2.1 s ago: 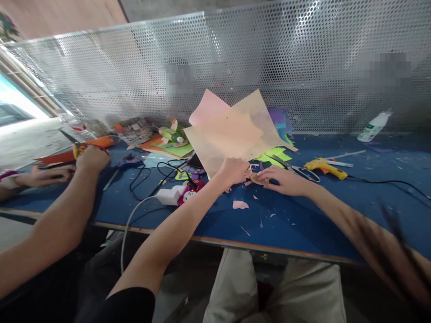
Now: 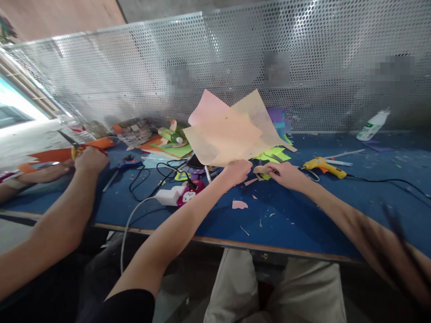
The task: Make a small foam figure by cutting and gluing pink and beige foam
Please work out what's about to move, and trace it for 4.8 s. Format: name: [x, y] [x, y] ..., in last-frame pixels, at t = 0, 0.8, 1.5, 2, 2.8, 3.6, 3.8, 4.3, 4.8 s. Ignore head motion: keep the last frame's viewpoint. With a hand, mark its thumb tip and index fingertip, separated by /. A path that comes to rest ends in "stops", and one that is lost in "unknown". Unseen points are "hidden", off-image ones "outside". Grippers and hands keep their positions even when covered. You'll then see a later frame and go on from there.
small beige foam figure head: [261, 170] [271, 161] [270, 173] stops
pink foam cutout: hidden [260, 153] [264, 164] [269, 164] [269, 167] [277, 158] [271, 162] [275, 197] [277, 198]
left hand: [245, 172]/[248, 172] [252, 152]/[253, 139] [263, 166]/[266, 157] [263, 163]/[264, 156] [263, 162]/[265, 161] [270, 167]/[267, 159] [268, 164]/[268, 166] [273, 192]/[266, 196] [280, 198]/[273, 197]
right hand: [270, 173]/[263, 171] [278, 164]/[271, 163] [270, 167]/[267, 165] [273, 166]/[267, 163] [271, 165]/[269, 164] [278, 162]/[279, 163] [273, 167]/[274, 170] [317, 171]/[330, 170] [323, 169]/[325, 169]

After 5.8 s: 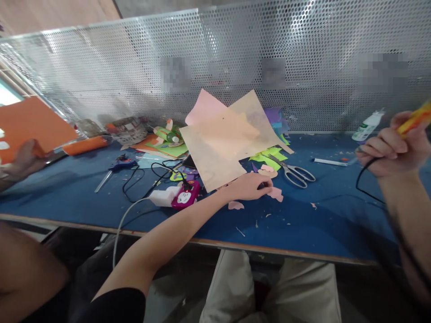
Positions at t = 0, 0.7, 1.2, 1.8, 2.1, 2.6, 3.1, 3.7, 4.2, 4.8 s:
yellow hot glue gun: [416, 119] [296, 176] [292, 180] [293, 179] [295, 179] [300, 178] [311, 160] [312, 169] stops
pink foam cutout: hidden hidden hidden hidden hidden hidden hidden [261, 181] [260, 174] [268, 167]
left hand: [274, 189]/[271, 192] [258, 191]/[265, 195] [260, 194]/[270, 197] [259, 193]/[269, 196] [259, 192]/[269, 196] [259, 192]/[269, 196] [259, 190]/[267, 197] [260, 179]/[253, 179] [255, 172]/[254, 175] [265, 166]/[263, 169]
right hand: [419, 122]/[373, 119] [294, 184]/[298, 190] [289, 187]/[299, 193] [289, 185]/[302, 193] [292, 185]/[306, 194] [295, 183]/[312, 191] [310, 157]/[310, 174] [309, 158]/[316, 164] [307, 153]/[311, 161] [297, 158]/[297, 164]

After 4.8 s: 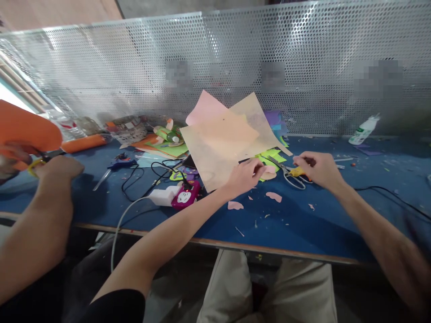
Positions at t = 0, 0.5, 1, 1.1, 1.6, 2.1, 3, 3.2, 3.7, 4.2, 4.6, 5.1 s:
pink foam cutout: [273, 196] [273, 196] [273, 196] [273, 196] [275, 197] [274, 196] [273, 197] [271, 197] [277, 186] [275, 182] [275, 182] [271, 174]
pink foam cutout: [267, 169] [276, 187] [275, 193] [275, 193] [275, 195] hidden hidden hidden hidden hidden hidden hidden
left hand: [264, 168]/[262, 170] [272, 182]/[269, 189] [270, 188]/[267, 194] [270, 189]/[266, 195] [269, 192]/[266, 196] [265, 190]/[266, 190] [273, 188]/[269, 186] [267, 184]/[267, 187] [276, 189]/[268, 188] [276, 184]/[270, 192] [274, 183]/[268, 188] [267, 175]/[267, 181]
right hand: [295, 160]/[296, 166] [283, 185]/[284, 191] [282, 193]/[291, 200] [282, 193]/[289, 202] [278, 195]/[286, 202] [277, 195]/[287, 196] [277, 188]/[279, 187] [273, 201]/[277, 196] [275, 190]/[273, 190] [279, 181]/[274, 187] [276, 185]/[277, 188] [309, 172]/[323, 173]

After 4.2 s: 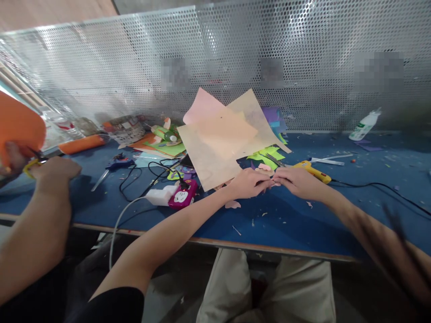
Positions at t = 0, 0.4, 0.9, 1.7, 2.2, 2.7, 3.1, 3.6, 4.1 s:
yellow hot glue gun: [310, 168] [310, 168] [306, 169] [309, 152] [286, 176] [286, 178] [285, 178] [286, 177] [292, 175]
pink foam cutout: [273, 180] [272, 181] [268, 172] [270, 190] stops
left hand: [273, 183]/[268, 190] [271, 181]/[265, 186] [265, 173]/[265, 179] [257, 184]/[255, 190] [254, 191]/[262, 194] stops
right hand: [276, 179]/[272, 185] [274, 184]/[275, 187] [308, 169]/[322, 170] [308, 164]/[310, 169] [287, 188]/[293, 191] [286, 187]/[293, 191] [285, 187]/[293, 190] [286, 186]/[291, 187] [290, 184]/[298, 187]

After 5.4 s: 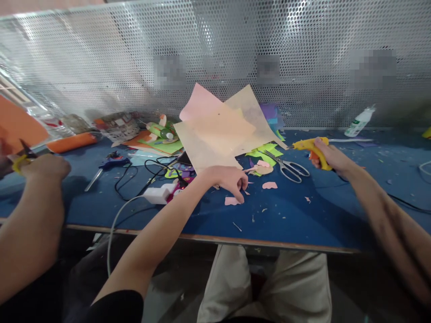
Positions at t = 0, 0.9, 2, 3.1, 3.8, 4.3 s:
yellow hot glue gun: [312, 147] [310, 163] stops
pink foam cutout: [232, 201] [265, 170] [273, 173] [269, 182] [270, 184] hidden
left hand: [244, 203]/[244, 193] [265, 164]/[263, 164] [269, 173]/[271, 171] [263, 180]/[261, 184] [263, 182]/[260, 187] [269, 186]/[260, 188]
right hand: [315, 140]/[312, 159] [289, 155]/[291, 163] [276, 169]/[273, 169] [273, 179]/[277, 173] [273, 182]/[278, 176] [273, 183]/[277, 178]

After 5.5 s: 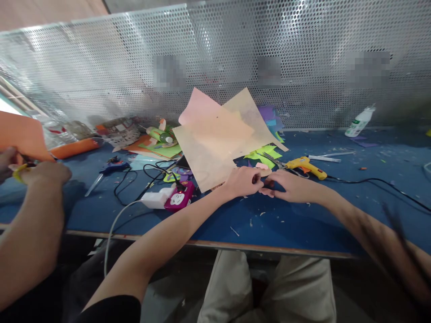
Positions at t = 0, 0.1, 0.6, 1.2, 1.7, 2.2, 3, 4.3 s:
yellow hot glue gun: [305, 166] [305, 166] [305, 166] [305, 166] [305, 166] [305, 166] [305, 166] [313, 150]
pink foam cutout: [265, 190] [265, 191] [265, 195] [258, 166] [264, 163] [261, 162] [261, 173] [252, 163]
left hand: [259, 182]/[257, 184] [258, 180]/[256, 181] [257, 171]/[256, 174] [257, 164]/[254, 173] [261, 167]/[263, 170] [261, 165]/[259, 168] [267, 174]/[262, 182] [257, 162]/[253, 170]
right hand: [269, 193]/[268, 192] [266, 194]/[269, 194] [264, 195]/[267, 192] [259, 168]/[260, 169] [270, 161]/[266, 160] [266, 167]/[266, 169] [265, 167]/[272, 178] [311, 158]/[321, 162]

